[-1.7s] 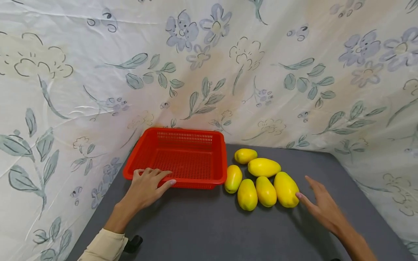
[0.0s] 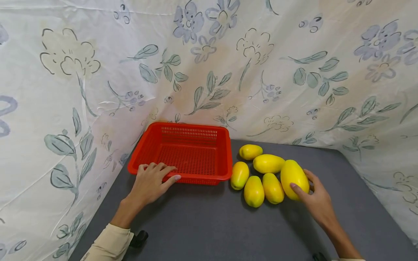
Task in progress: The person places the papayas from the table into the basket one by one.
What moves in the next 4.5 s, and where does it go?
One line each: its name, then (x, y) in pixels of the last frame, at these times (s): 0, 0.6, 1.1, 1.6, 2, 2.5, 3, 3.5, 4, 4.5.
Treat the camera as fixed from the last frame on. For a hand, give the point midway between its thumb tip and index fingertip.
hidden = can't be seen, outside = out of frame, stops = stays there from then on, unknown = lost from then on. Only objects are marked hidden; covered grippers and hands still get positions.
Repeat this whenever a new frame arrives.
yellow papaya: (294, 179) (268, 169) (244, 161) (225, 155) (164, 148) stops
right hand: (301, 176) (276, 165) (252, 159) (238, 156) (243, 160) (259, 167) (270, 171) (279, 175) (281, 180) (278, 184)

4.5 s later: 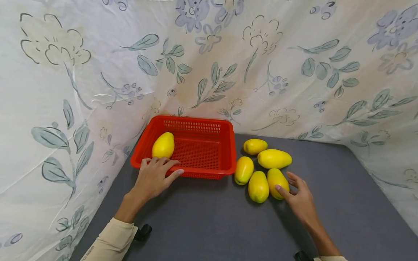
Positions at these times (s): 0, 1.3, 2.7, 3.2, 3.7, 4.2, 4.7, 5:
yellow papaya: (278, 183) (277, 179) (236, 155) (189, 152) stops
right hand: (284, 179) (282, 176) (245, 155) (252, 161) (258, 166) (261, 169) (264, 173) (264, 178)

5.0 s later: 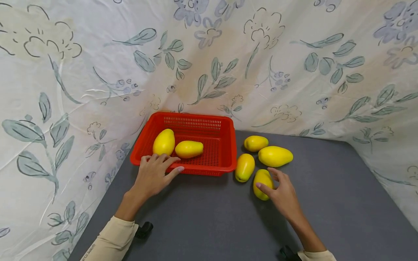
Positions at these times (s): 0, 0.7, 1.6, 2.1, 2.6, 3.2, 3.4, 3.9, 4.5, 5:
yellow papaya: (263, 184) (262, 186) (264, 182) (263, 177) (258, 171) (252, 161) (247, 158) (236, 157) (204, 154) (204, 154)
right hand: (264, 176) (262, 180) (266, 177) (267, 171) (263, 165) (255, 157) (250, 155) (239, 152) (238, 151) (245, 157)

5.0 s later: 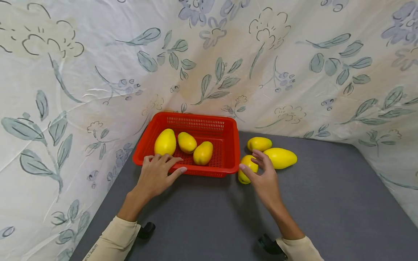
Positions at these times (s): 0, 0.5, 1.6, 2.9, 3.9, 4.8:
yellow papaya: (248, 169) (248, 169) (248, 169) (248, 168) (251, 167) (252, 156)
right hand: (248, 157) (252, 159) (254, 160) (250, 165) (255, 163) (257, 152)

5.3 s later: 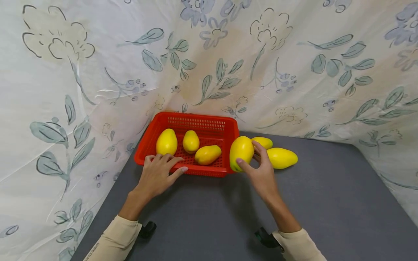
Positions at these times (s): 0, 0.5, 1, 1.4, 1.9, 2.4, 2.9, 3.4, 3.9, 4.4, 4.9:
yellow papaya: (241, 153) (213, 163) stops
right hand: (247, 149) (247, 153) (250, 156) (258, 157) (273, 158) (283, 159) (282, 153) (281, 154) (283, 158) (287, 159) (285, 155)

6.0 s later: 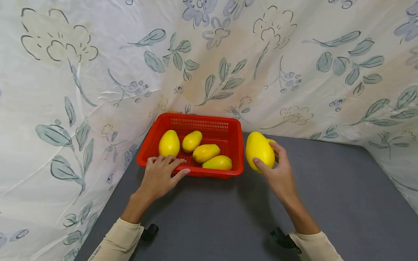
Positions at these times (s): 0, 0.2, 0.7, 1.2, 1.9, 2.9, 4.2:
yellow papaya: (260, 152) (255, 150) (240, 148) (211, 142) stops
right hand: (265, 150) (260, 149) (251, 147) (258, 150) (265, 151) (270, 149) (269, 147)

